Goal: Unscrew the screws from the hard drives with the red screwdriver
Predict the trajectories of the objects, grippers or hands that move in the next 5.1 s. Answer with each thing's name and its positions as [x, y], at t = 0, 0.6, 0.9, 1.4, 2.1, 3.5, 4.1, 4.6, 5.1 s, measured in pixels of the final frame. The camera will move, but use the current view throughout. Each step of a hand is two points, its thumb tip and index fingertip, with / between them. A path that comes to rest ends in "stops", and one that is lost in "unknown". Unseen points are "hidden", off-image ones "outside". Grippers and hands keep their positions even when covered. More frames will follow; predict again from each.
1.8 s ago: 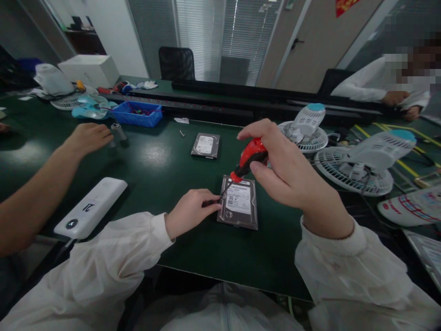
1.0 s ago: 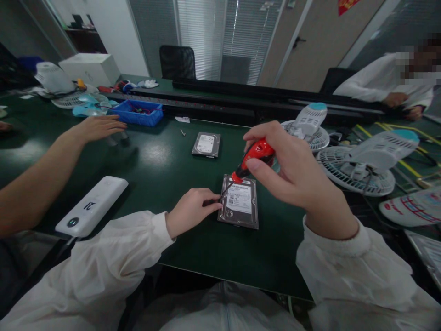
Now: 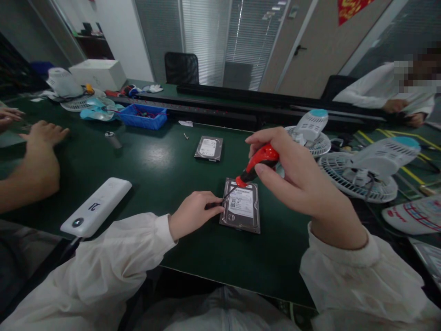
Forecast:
right hand: [255, 165]/[245, 145] [239, 170]/[248, 145] [248, 169]/[240, 147] [248, 165]/[236, 145] [243, 168]/[248, 152] [247, 170]/[253, 150] [253, 169]/[250, 146] [256, 170]/[248, 147] [260, 165]/[257, 151]

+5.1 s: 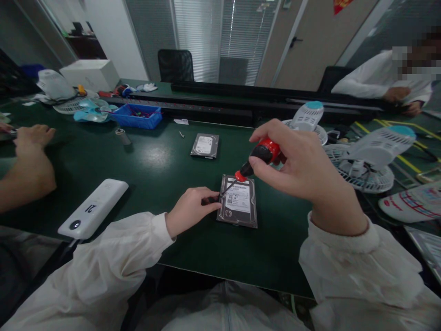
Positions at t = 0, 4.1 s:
left hand: [221, 205]/[222, 196] [217, 172]/[222, 171]

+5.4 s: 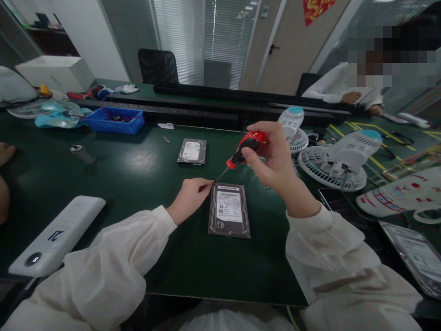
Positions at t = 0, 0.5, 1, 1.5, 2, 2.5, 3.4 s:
red and black screwdriver: [238, 156] [232, 157] [230, 154] [229, 159] [243, 151] stops
right hand: [241, 154]/[244, 132] [230, 149]/[234, 136] [231, 149]/[224, 133] [228, 147]/[233, 144] [249, 133]/[250, 132] [251, 137]/[251, 140] [249, 137]/[249, 140]

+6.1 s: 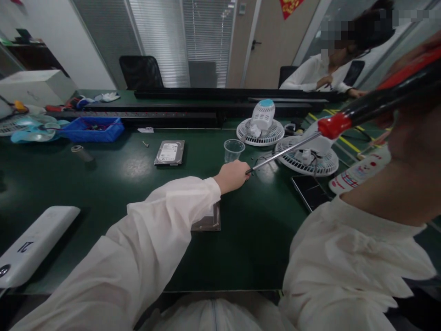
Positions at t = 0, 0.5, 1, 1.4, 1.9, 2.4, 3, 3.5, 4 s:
red and black screwdriver: hidden hidden [324, 119] [266, 160] [250, 213] [244, 215] stops
hard drive with rectangular white label: [209, 215] [209, 215] [202, 204] [201, 204] [202, 204] [201, 204] [201, 204] [201, 203] [183, 202]
left hand: [246, 175]/[247, 177] [234, 195]/[227, 170] [195, 238]/[196, 181] [195, 233]/[188, 189] [196, 232]/[190, 192] [197, 232]/[190, 192] [177, 207]/[179, 192] [180, 205]/[184, 190] [165, 202]/[179, 190]

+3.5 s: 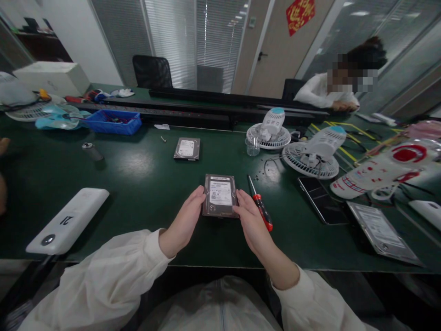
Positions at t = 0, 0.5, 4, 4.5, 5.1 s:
hard drive with rectangular white label: [220, 195] [208, 191] [219, 138] stops
hard drive with rounded white label: [187, 148] [187, 148] [190, 148] [201, 167] [219, 203]
left hand: [205, 193]/[206, 182] [197, 188]/[206, 180] [175, 133]/[178, 139] [187, 149]/[190, 152] [202, 193]/[208, 189]
right hand: [233, 205]/[236, 188] [220, 207]/[222, 183] unknown

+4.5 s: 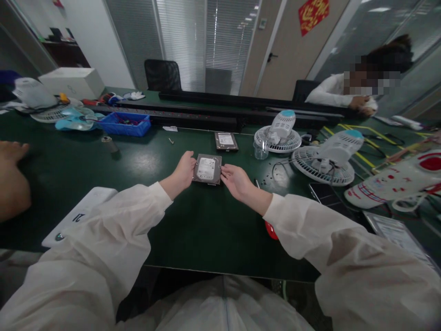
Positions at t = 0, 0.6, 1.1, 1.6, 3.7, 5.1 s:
red and black screwdriver: [268, 222] [268, 222] [268, 222] [268, 222] [279, 136] [258, 151]
hard drive with rounded white label: [207, 169] [226, 209] [227, 207] [227, 205] [228, 192] [228, 192]
left hand: [193, 151]/[196, 154] [208, 196]/[214, 193] [208, 195]/[213, 193] [207, 195]/[214, 193] [251, 218]/[243, 201] [255, 247]/[241, 206]
right hand: [223, 156]/[220, 158] [248, 211]/[247, 199] [249, 209]/[248, 197] [248, 212]/[246, 197] [281, 131]/[296, 105] [260, 147]/[263, 127]

